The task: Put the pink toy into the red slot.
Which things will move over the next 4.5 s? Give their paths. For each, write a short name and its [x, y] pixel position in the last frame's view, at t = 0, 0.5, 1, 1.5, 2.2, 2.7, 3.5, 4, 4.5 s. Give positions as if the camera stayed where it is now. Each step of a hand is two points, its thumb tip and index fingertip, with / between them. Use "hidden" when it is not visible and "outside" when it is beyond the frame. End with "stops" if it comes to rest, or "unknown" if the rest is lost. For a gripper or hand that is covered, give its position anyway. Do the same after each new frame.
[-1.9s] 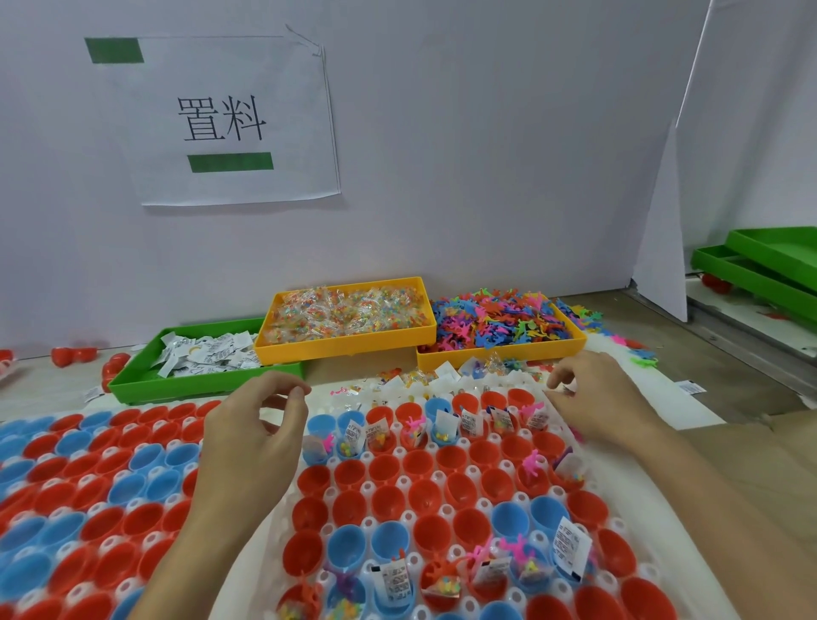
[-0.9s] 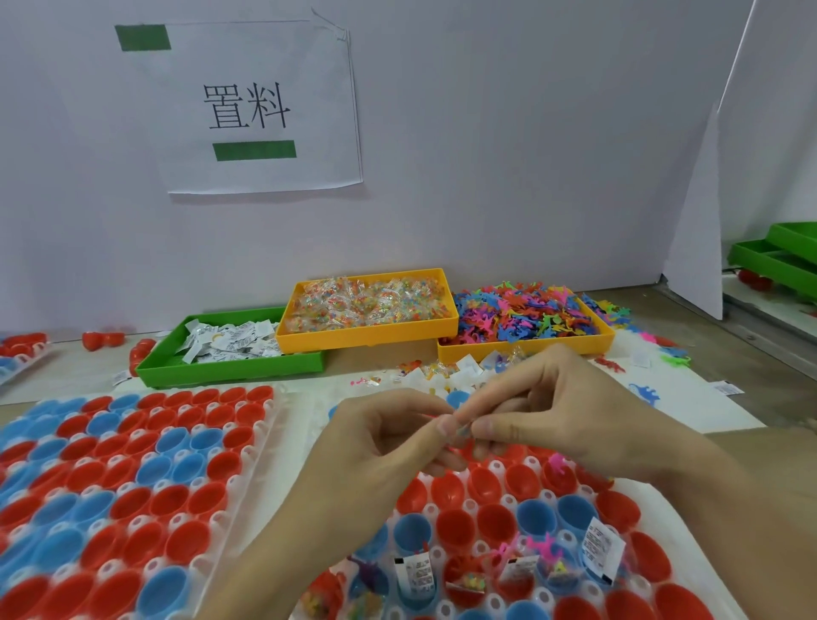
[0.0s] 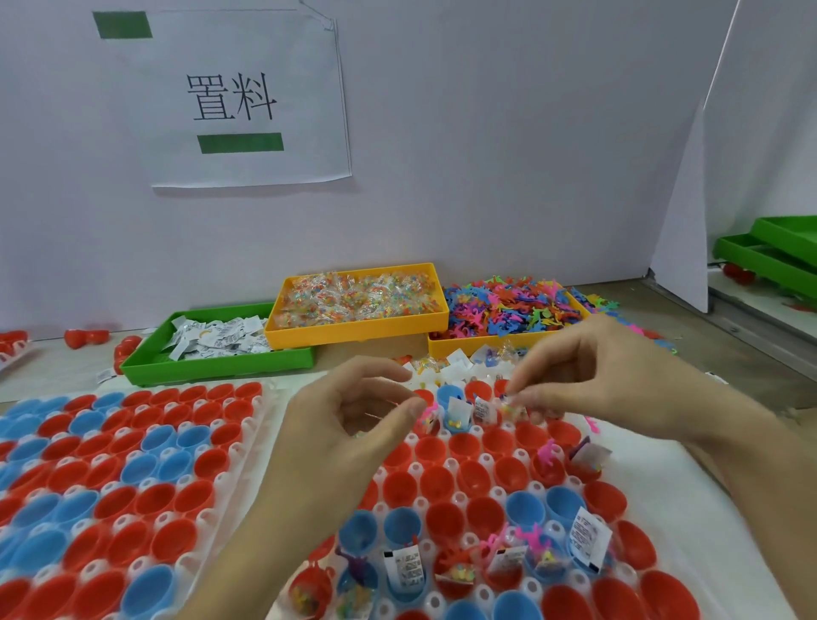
small clear bag of colorful pieces: [513, 410] [548, 460] [549, 468] stops
white printed sachet: hidden hidden hidden hidden hidden hidden hidden [569, 355] [555, 425]
left hand: [423, 409]/[416, 383] [394, 390]/[399, 379] [389, 388]/[397, 380] [386, 390]/[396, 377] stops
right hand: [515, 403]/[506, 397] [547, 450]/[542, 459] [546, 453]/[535, 471] [542, 425]/[529, 411] [578, 365]/[585, 377] [582, 366]/[587, 359] [581, 372]/[590, 373] [574, 341]/[570, 350] [541, 405]/[538, 404]

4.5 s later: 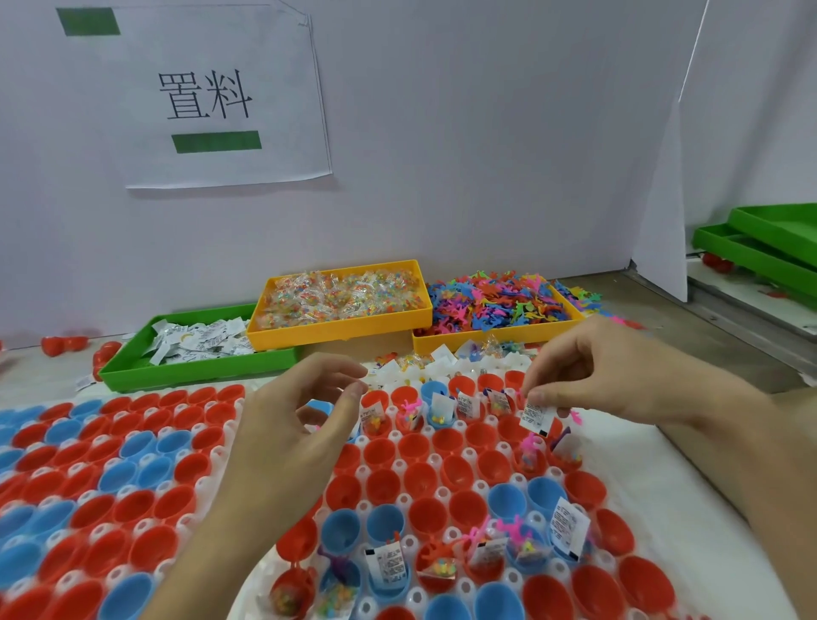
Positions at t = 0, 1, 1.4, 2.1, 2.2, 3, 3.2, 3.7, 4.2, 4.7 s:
white printed sachet: [537, 417] [536, 438] [535, 449] [535, 453] [536, 453] [532, 447] stops
red plastic toy figure: [591, 384] [591, 384] [591, 384] [591, 384] [591, 384] [591, 384] [591, 384] [569, 365] [550, 348] [415, 422]
left hand: [360, 389]/[373, 379] [359, 389]/[371, 379] [360, 389]/[373, 381] [359, 391]/[373, 381] [359, 390]/[373, 382] [355, 390]/[368, 380] [318, 383]/[335, 378] [307, 385]/[318, 374] [319, 383]/[331, 375] [422, 440]/[415, 400]
right hand: [522, 398]/[519, 397] [516, 421]/[515, 421] [508, 431]/[516, 436] [506, 438]/[515, 442] [506, 437]/[515, 442] [514, 406]/[514, 419] [570, 327]/[544, 333] [583, 377]/[584, 366] [553, 348]/[543, 350] [423, 424]/[415, 408]

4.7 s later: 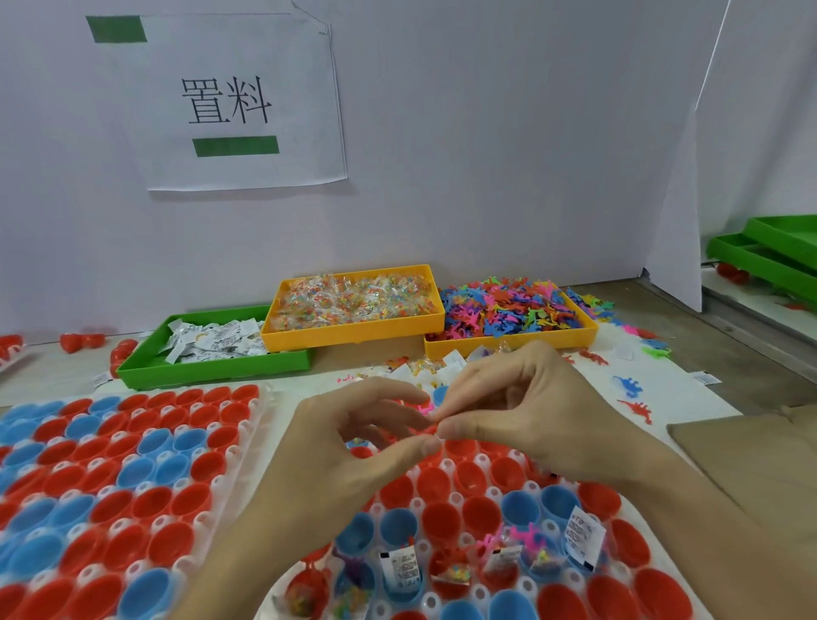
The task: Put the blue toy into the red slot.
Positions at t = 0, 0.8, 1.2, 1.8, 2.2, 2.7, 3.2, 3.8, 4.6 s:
red plastic toy figure: [431, 427] [511, 458] [507, 470] stops
white printed sachet: hidden hidden hidden hidden hidden hidden [499, 360] [458, 422] [511, 426]
left hand: [439, 445]/[431, 405] [392, 397]/[401, 392] [389, 399]/[400, 393] [377, 398]/[394, 393] [376, 398]/[395, 393] [373, 398]/[396, 394] [390, 403]/[411, 400] [433, 430]/[457, 410] [416, 419]/[434, 397]
right hand: [439, 429]/[431, 413] [506, 444]/[510, 445] [506, 417]/[502, 416] [573, 379]/[566, 354] [587, 380]/[580, 377] [583, 384]/[583, 379] [507, 360]/[492, 351] [463, 429]/[434, 374] [502, 415]/[498, 409]

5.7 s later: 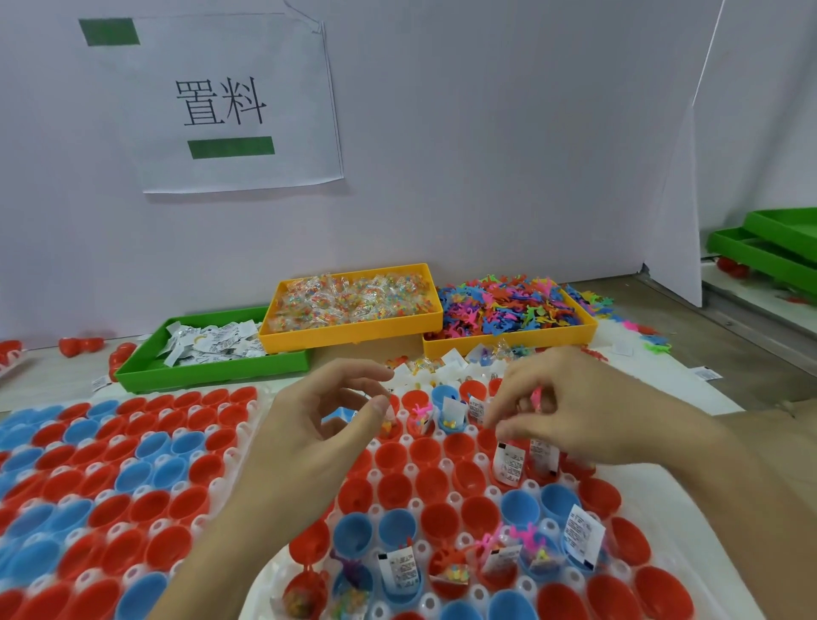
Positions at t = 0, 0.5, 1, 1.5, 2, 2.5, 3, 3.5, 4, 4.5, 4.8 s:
small clear bag of colorful pieces: hidden hidden hidden hidden hidden hidden [552, 338] [478, 401] [449, 422] [440, 420] [435, 422]
left hand: [382, 401]/[398, 383] [356, 385]/[375, 377] [357, 392]/[375, 384] [358, 390]/[378, 385] [357, 392]/[378, 385] [357, 390]/[375, 384] [357, 390]/[378, 386] [405, 413]/[418, 399] [447, 438]/[447, 423] [437, 432]/[435, 429] [426, 437]/[422, 444]
right hand: [488, 429]/[481, 433] [691, 373]/[701, 381] [593, 357]/[581, 345] [520, 342]/[494, 345] [521, 335]/[497, 346] [520, 330]/[496, 359] [547, 329]/[542, 315] [480, 396]/[472, 381] [451, 431]/[456, 407] [448, 422]/[451, 422] [438, 422]/[441, 431]

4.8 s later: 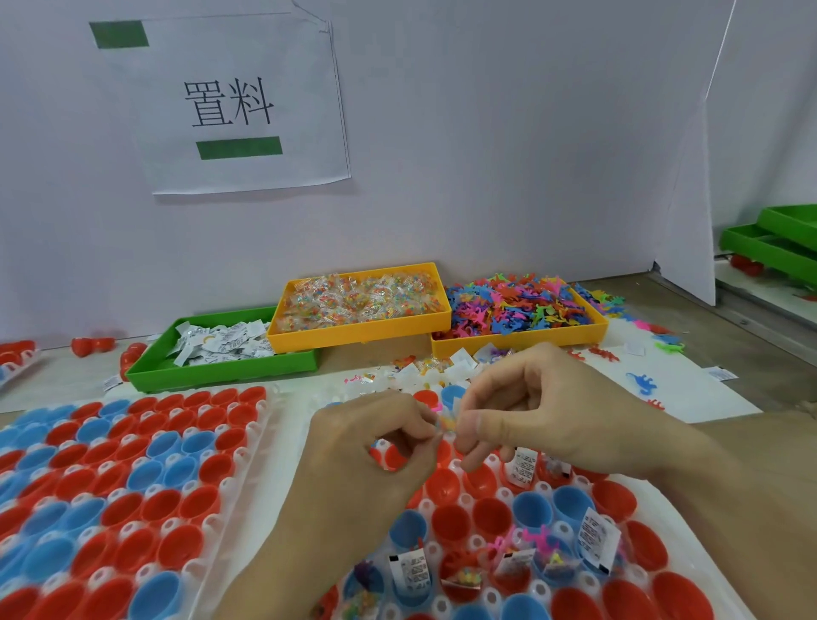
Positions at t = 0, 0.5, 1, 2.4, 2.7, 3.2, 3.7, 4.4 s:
small clear bag of colorful pieces: [447, 422] [449, 426] [446, 427] [519, 474] stops
red plastic dinosaur toy: [655, 404] [655, 404] [655, 404] [655, 404] [655, 404] [655, 404] [662, 414] [454, 433]
left hand: [437, 438]/[433, 444] [464, 436]/[443, 424] [454, 440]/[435, 422] [415, 406]/[411, 386] [420, 401]/[409, 387] [382, 387]/[383, 385] [365, 383]/[372, 387] [449, 439]/[446, 422]
right hand: [450, 422]/[452, 432] [460, 419]/[455, 418] [457, 423]/[453, 417] [496, 468]/[505, 465] [499, 470]/[499, 464] [644, 342]/[623, 342] [636, 406]/[637, 401] [468, 420]/[466, 417]

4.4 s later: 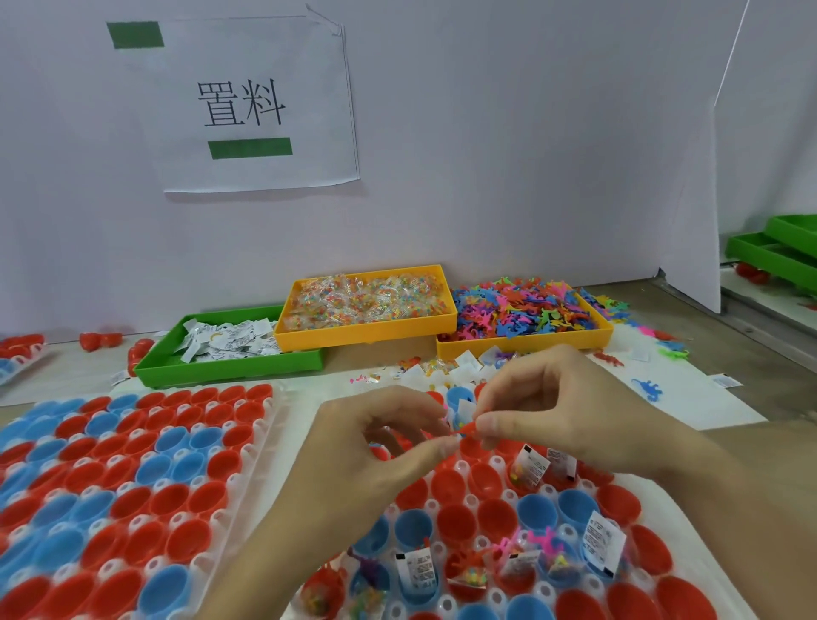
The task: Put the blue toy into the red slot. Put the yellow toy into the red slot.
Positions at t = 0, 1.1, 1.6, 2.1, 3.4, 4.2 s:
red plastic dinosaur toy: [468, 433] [486, 464] [484, 471] [482, 471] [489, 484] [489, 484]
left hand: [457, 440]/[454, 423] [466, 466]/[487, 467] [469, 470]/[481, 475] [467, 471]/[472, 446] [379, 387]/[405, 400] [378, 387]/[403, 398]
right hand: [476, 422]/[473, 419] [483, 448]/[485, 453] [479, 455]/[475, 458] [477, 455]/[472, 455] [575, 371]/[549, 364] [573, 387]/[570, 388]

